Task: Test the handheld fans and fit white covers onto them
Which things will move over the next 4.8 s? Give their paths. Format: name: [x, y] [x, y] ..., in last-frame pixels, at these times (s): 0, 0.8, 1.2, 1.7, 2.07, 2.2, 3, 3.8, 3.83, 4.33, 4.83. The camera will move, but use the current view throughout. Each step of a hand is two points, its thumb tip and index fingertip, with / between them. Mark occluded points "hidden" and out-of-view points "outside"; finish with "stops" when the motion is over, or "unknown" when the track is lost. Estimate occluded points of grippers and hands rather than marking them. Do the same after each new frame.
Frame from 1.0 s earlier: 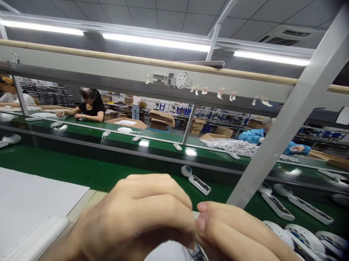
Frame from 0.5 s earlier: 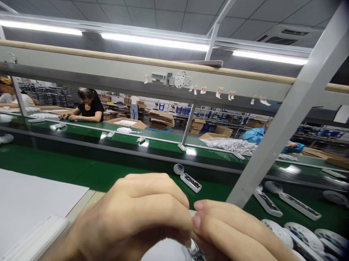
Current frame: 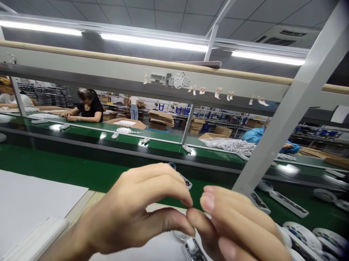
white handheld fan with blue hub: [181, 176] [181, 176] [181, 176] [181, 176] [162, 171] [170, 170] [159, 139] [162, 140] [162, 140] [165, 144] [166, 145]
white handheld fan with blue hub: [257, 200] [257, 200] [257, 200] [257, 200] [232, 188] [233, 185] [192, 147] [196, 146] [196, 146] [196, 149] [198, 149]
left hand: [198, 232]/[192, 216] [197, 218]/[193, 210] [190, 193]/[184, 191] [150, 169]/[145, 168] [153, 168]/[148, 166] [154, 165]/[151, 164] [165, 154]/[155, 128] [171, 161]/[162, 129] [171, 161]/[162, 129] [174, 163]/[166, 138] [176, 157]/[167, 139]

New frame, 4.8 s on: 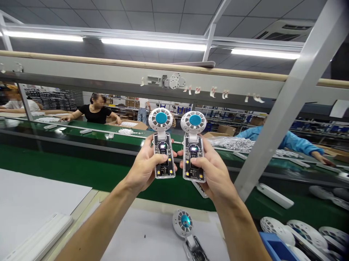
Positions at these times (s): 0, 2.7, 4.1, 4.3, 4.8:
white handheld fan with blue hub: [162, 144] [126, 146] [138, 175] stops
white handheld fan with blue hub: [194, 146] [188, 180] [160, 178] stops
white handheld fan with blue hub: [199, 188] [199, 188] [130, 162] [135, 145] [142, 139]
white handheld fan with blue hub: [270, 193] [270, 193] [190, 173] [190, 159] [183, 153]
left hand: [172, 155]/[165, 138] [151, 142]/[146, 142] [136, 156]/[134, 157] [135, 142]/[139, 142] [142, 135]/[147, 137]
right hand: [190, 157]/[192, 132] [182, 171]/[185, 168] [185, 168]/[185, 171] [190, 153]/[184, 156] [187, 147]/[181, 145]

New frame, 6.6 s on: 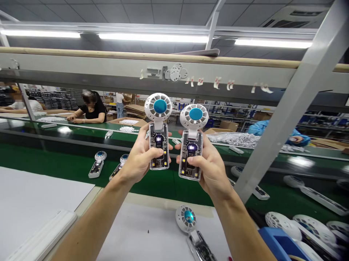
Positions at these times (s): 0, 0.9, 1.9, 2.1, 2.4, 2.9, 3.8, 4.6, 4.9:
white handheld fan with blue hub: [159, 132] [158, 134] [155, 143] [150, 153] [123, 143] [140, 144] [92, 162] stops
white handheld fan with blue hub: [192, 142] [192, 144] [192, 143] [194, 145] [249, 162] [197, 160] hidden [175, 170] [164, 171]
white handheld fan with blue hub: [268, 188] [268, 188] [268, 188] [268, 188] [268, 188] [268, 188] [268, 188] [151, 146] [154, 135]
white handheld fan with blue hub: [251, 183] [251, 183] [251, 183] [251, 183] [251, 183] [251, 183] [251, 183] [251, 183] [147, 168]
left hand: [168, 149]/[158, 125] [167, 148]/[160, 128] [167, 141]/[162, 133] [167, 146]/[157, 137] [140, 133]/[135, 138] [150, 139]/[145, 138] [154, 167]/[150, 165] [159, 147]/[157, 146] [156, 138]/[161, 132]
right hand: [186, 156]/[188, 129] [188, 156]/[188, 130] [188, 154]/[188, 130] [193, 148]/[186, 135] [218, 154]/[211, 151] [200, 144]/[200, 144] [182, 156]/[181, 147] [183, 163]/[184, 162] [161, 166]/[163, 165]

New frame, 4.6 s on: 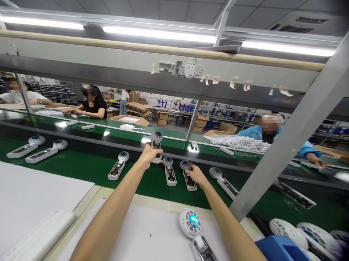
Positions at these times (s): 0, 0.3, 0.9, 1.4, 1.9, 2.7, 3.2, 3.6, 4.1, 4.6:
white handheld fan with blue hub: [188, 175] [179, 176] stops
white handheld fan with blue hub: [156, 146] [155, 133] [164, 119] [207, 121] [216, 127] [202, 131] [195, 132] [191, 133] [168, 142] [158, 151]
white handheld fan with blue hub: [170, 171] [165, 172] [186, 156] [214, 145] [214, 143] [215, 144] [214, 143] [215, 143] [247, 161] [279, 172]
left hand: [162, 147]/[161, 146] [163, 138]/[168, 132] [173, 140]/[165, 117] [186, 148]/[173, 120] [187, 149]/[174, 122] [187, 146]/[174, 124] [188, 147]/[178, 126] [188, 147]/[179, 127] [176, 137]/[166, 134] [156, 129]/[153, 132]
right hand: [185, 165]/[187, 163] [163, 166]/[165, 166] [184, 158]/[178, 147] [210, 156]/[209, 126] [208, 154]/[210, 123] [210, 153]/[207, 126] [208, 155]/[205, 128] [206, 155]/[204, 129] [220, 149]/[220, 146] [227, 154]/[226, 153]

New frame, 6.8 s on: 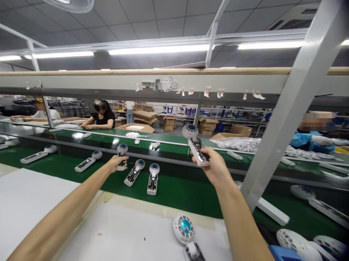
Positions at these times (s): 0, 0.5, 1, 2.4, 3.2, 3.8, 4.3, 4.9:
white handheld fan with blue hub: [122, 157] [158, 135] [141, 136] [133, 135] [142, 140] [126, 150] [128, 143] [130, 175]
white handheld fan with blue hub: [195, 145] [197, 141] [189, 140] [180, 147] [182, 145] [206, 158] [188, 161] [180, 162]
left hand: [130, 154]/[130, 156] [158, 143]/[157, 131] [155, 149]/[150, 130] [154, 148]/[149, 131] [159, 150]/[154, 135] [143, 141]/[139, 142] [144, 142]/[140, 142] [147, 166]/[143, 161]
right hand: [200, 149]/[195, 149] [198, 147]/[193, 136] [184, 150]/[195, 127] [178, 155]/[186, 131] [178, 154]/[186, 133] [193, 152]/[194, 150] unknown

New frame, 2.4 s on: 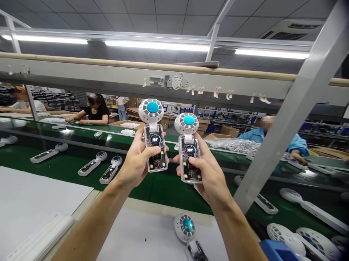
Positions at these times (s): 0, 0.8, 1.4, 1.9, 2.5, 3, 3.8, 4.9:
white handheld fan with blue hub: [154, 136] [158, 140] [135, 150] [133, 142] [127, 174] [120, 174] stops
white handheld fan with blue hub: [189, 148] [191, 146] [222, 160] [193, 162] [180, 162] [178, 163] [184, 182] [160, 186]
white handheld fan with blue hub: [283, 209] [283, 209] [283, 209] [283, 209] [283, 209] [149, 179] [149, 154] [159, 136]
white handheld fan with blue hub: hidden [239, 194] [239, 194] [239, 194] [239, 194] [239, 194] [239, 194] [190, 145]
left hand: [164, 149]/[156, 130] [167, 151]/[160, 135] [150, 140]/[144, 142] [148, 141]/[144, 141] [145, 165]/[141, 160] [155, 173]/[151, 170] [148, 149]/[149, 145] [167, 154]/[160, 131]
right hand: [187, 157]/[192, 131] [187, 155]/[192, 133] [206, 154]/[205, 151] unknown

